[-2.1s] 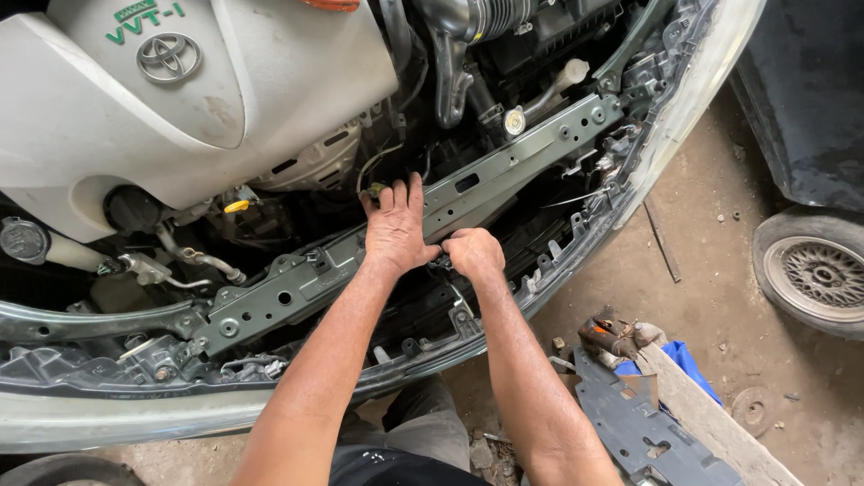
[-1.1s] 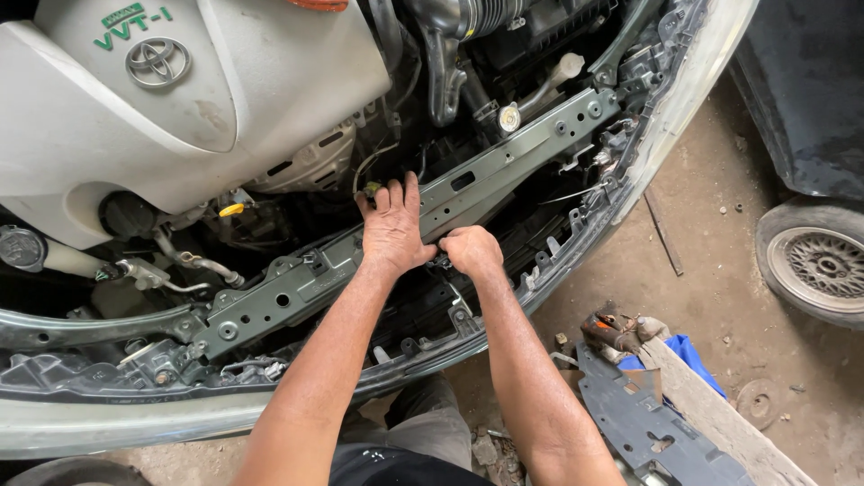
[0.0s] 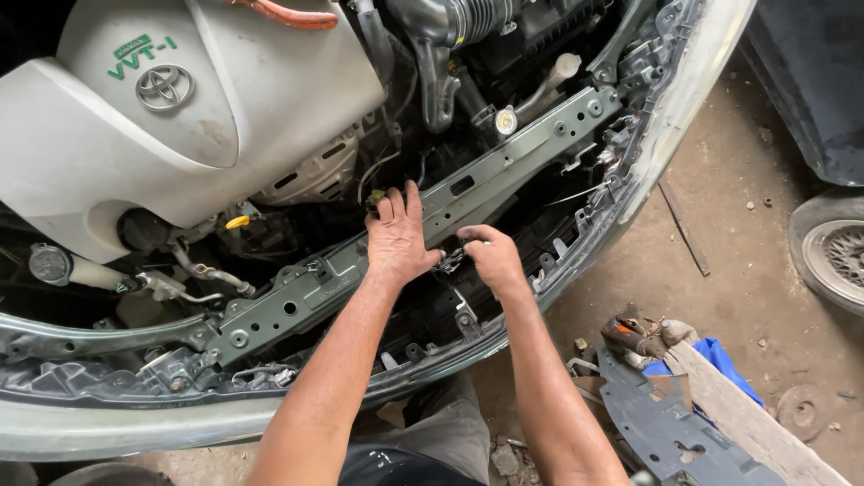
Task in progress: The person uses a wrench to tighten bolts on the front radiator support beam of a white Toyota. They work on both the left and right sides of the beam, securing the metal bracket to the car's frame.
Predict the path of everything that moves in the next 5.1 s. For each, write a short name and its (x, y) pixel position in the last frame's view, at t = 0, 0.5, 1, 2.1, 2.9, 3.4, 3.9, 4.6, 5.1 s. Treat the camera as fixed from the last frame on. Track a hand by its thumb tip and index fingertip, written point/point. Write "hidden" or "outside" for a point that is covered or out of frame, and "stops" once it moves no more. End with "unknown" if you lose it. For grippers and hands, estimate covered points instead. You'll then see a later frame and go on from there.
right hand: (466, 249)/(459, 239) (487, 218)/(474, 209) (478, 247)/(473, 235) (481, 239)/(469, 238) (482, 235)/(475, 233) (482, 230)/(475, 230) (463, 245)/(462, 240) (482, 232)/(477, 231) (485, 228)/(481, 230)

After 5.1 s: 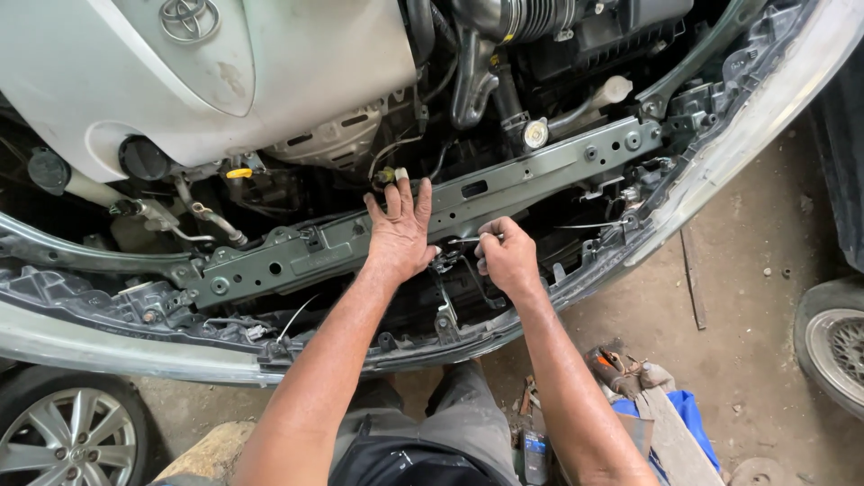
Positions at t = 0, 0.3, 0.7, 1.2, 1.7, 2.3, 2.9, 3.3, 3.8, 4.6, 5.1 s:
small silver wrench: (467, 240) (456, 248) (445, 253) (456, 248) (454, 242) (457, 245) (449, 239) (450, 243) (447, 237) (450, 243) (468, 240)
right hand: (485, 233)/(480, 234) (464, 249)/(462, 245) (445, 250)/(442, 242) (469, 245)/(461, 243) (465, 241)/(456, 239) (477, 252)/(467, 240) (459, 241)/(449, 233) (462, 246)/(450, 241) (457, 238)/(446, 234) (462, 245)/(450, 242) (476, 244)/(471, 235)

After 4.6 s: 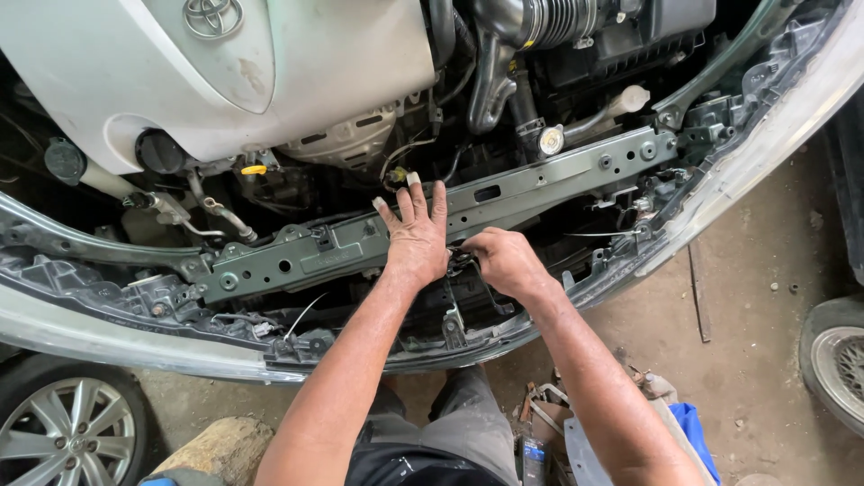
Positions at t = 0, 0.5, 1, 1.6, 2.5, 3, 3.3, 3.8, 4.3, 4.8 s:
right hand: (476, 250)/(464, 247) (489, 250)/(484, 241) (466, 238)/(464, 232) (472, 246)/(465, 239) (484, 248)/(478, 240) (467, 251)/(463, 245) (479, 250)/(479, 243) stops

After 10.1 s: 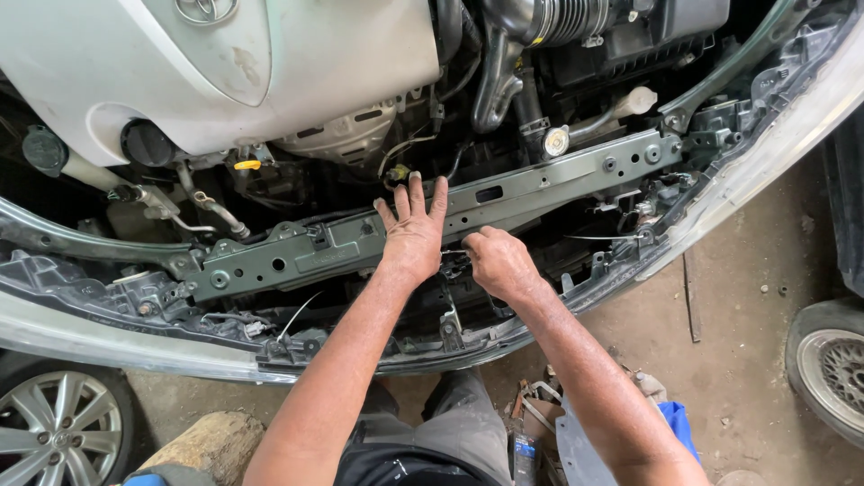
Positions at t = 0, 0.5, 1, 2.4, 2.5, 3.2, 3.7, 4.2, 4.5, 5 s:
left hand: (425, 249)/(437, 179) (427, 252)/(439, 183) (441, 258)/(438, 181) (443, 256)/(437, 186) (444, 255)/(437, 187) (439, 250)/(438, 187) (439, 255)/(440, 187) (440, 249)/(441, 186) (444, 256)/(440, 186) (439, 259)/(442, 184)
right hand: (471, 250)/(469, 245) (475, 254)/(473, 247) (476, 261)/(472, 252) (484, 268)/(484, 264) (484, 266)/(483, 261) (480, 258)/(486, 258) (478, 256)/(485, 257) (466, 262)/(473, 260) (472, 265)/(475, 260) (473, 256)/(483, 252)

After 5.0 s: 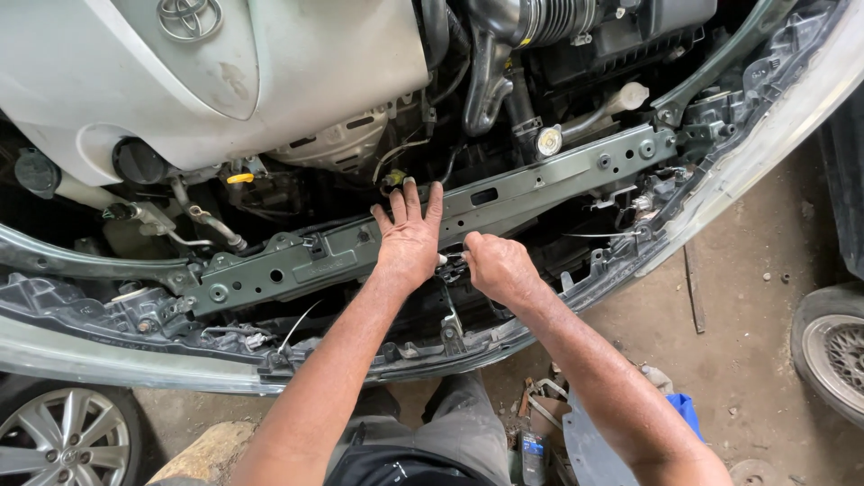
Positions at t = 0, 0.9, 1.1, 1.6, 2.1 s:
small silver wrench: (458, 255) (476, 247) (480, 245) (477, 243) (471, 247)
right hand: (466, 254)/(477, 250) (487, 246)/(497, 237) (494, 245)/(502, 237) (492, 241)/(493, 234) (483, 247)/(485, 239)

